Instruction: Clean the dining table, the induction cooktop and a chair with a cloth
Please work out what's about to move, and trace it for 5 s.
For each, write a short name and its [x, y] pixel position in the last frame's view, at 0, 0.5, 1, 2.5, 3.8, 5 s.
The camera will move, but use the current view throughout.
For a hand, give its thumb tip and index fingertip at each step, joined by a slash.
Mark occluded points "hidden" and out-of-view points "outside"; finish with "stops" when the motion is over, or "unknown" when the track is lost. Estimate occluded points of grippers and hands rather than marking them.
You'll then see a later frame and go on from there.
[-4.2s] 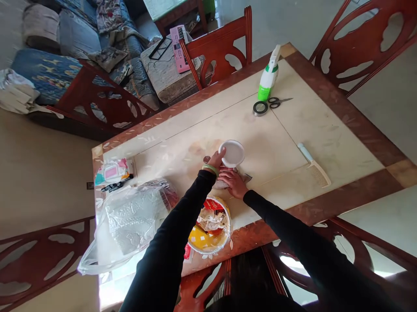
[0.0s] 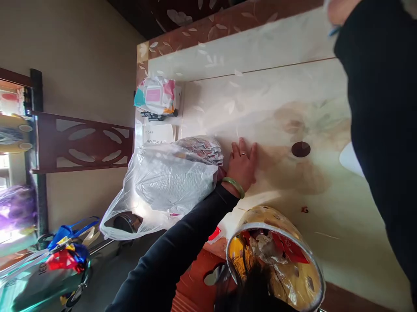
grey cleaning cloth: hidden [242, 127] [307, 74] [291, 109] [267, 130] [354, 280]
left hand: [253, 182]/[255, 145] [252, 182]/[248, 145] [252, 181]/[250, 144] [252, 181]/[250, 143] [226, 230]/[234, 215] [211, 234]/[209, 233]

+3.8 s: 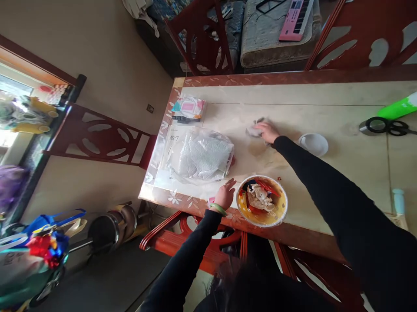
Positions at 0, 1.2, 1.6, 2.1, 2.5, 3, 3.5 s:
grey cleaning cloth: [257, 128] [304, 209] [305, 207] [305, 206] [304, 207] [299, 174] [305, 185]
yellow waste bin with trash: [262, 200] [262, 200] [262, 200] [262, 200] [259, 199] [243, 207] [267, 198]
red and clear wrapper: [212, 201] [216, 199] [238, 205] [257, 219] stops
left hand: [231, 189]/[236, 181] [218, 198]/[217, 196] [236, 203]/[231, 201] [240, 195]/[234, 185] [249, 212]/[244, 200] [234, 225]/[229, 212] [251, 219]/[241, 202]
right hand: [262, 138]/[252, 133] [305, 219]/[308, 207] [301, 215]/[308, 205] [302, 216]/[307, 206] [302, 217]/[307, 206] [298, 178]/[303, 169] [293, 210]/[287, 198]

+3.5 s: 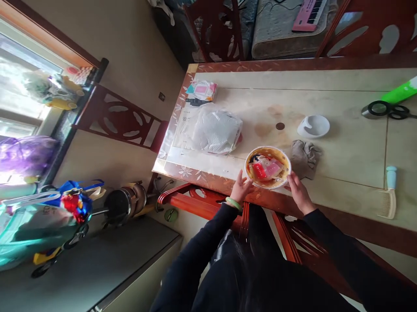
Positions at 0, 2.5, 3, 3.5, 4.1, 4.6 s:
grey cleaning cloth: [305, 159] [305, 159] [305, 159] [305, 159] [331, 150] [294, 151]
yellow waste bin with trash: [268, 167] [268, 168] [268, 168] [267, 167] [265, 167] [257, 187]
red wooden chair: [313, 247] hidden hidden [366, 259] stops
left hand: [252, 181]/[244, 171] [217, 192]/[206, 179] [252, 179]/[240, 169] [260, 174]/[254, 165] [259, 174]/[252, 168] [249, 197]/[244, 188]

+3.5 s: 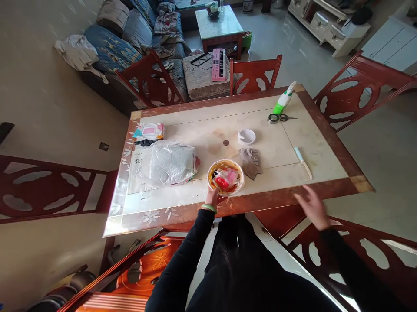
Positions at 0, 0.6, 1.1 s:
grey cleaning cloth: [250, 162] [264, 149] [243, 158]
yellow waste bin with trash: [226, 178] [226, 178] [226, 198]
left hand: [223, 186]/[218, 181] [224, 186]/[218, 184] [222, 210]/[217, 205]
right hand: [281, 186]/[286, 178] [265, 147]/[263, 139] [246, 160]/[241, 153]

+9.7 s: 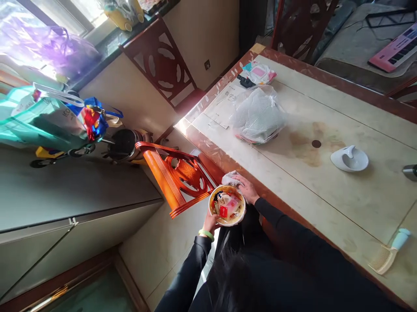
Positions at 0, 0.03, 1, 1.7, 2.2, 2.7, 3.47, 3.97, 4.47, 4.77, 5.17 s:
small white bowl: [350, 159] [350, 159] [350, 159] [350, 159] [350, 159] [346, 164] [339, 172] [341, 177] stops
grey cleaning cloth: [230, 179] [233, 178] [275, 167] [275, 167] [275, 167] [275, 167] [275, 167] [275, 167] [274, 163] [278, 158] [257, 140]
yellow waste bin with trash: [227, 205] [227, 205] [237, 165] [237, 165] [237, 165] [237, 165] [237, 165] [237, 165] [239, 164] [238, 158] [224, 137]
filled white plastic bag: [258, 115] [258, 115] [254, 117] [267, 110] [295, 113] [374, 120] [368, 139] [357, 139] stops
right hand: [242, 182]/[236, 176] [244, 181]/[238, 174] [264, 114]/[268, 105] [309, 107]/[298, 111] [339, 151]/[336, 147] unknown

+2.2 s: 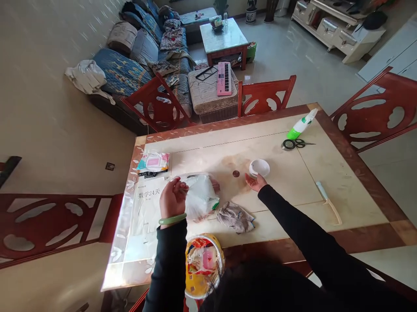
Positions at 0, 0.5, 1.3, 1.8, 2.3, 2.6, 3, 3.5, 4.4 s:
small white bowl: [259, 168] [262, 174] [268, 183] [271, 186] [271, 186] [271, 186] [271, 186] [271, 186] hidden
grey cleaning cloth: [235, 218] [235, 218] [235, 218] [235, 218] [231, 216] [230, 207] [204, 208] [196, 196] [203, 169]
yellow waste bin with trash: [203, 265] [203, 265] [203, 265] [203, 265] [205, 265] [200, 259] [169, 255] [166, 249] [166, 249]
filled white plastic bag: [201, 196] [244, 162] [255, 161] [252, 162] stops
left hand: [179, 177]/[177, 179] [235, 140]/[235, 143] [257, 142]/[255, 144] [199, 206]/[196, 202] [196, 275]/[186, 267] [192, 277]/[188, 265] [167, 275]/[164, 267] [144, 266]/[151, 262] [161, 223]/[152, 219]

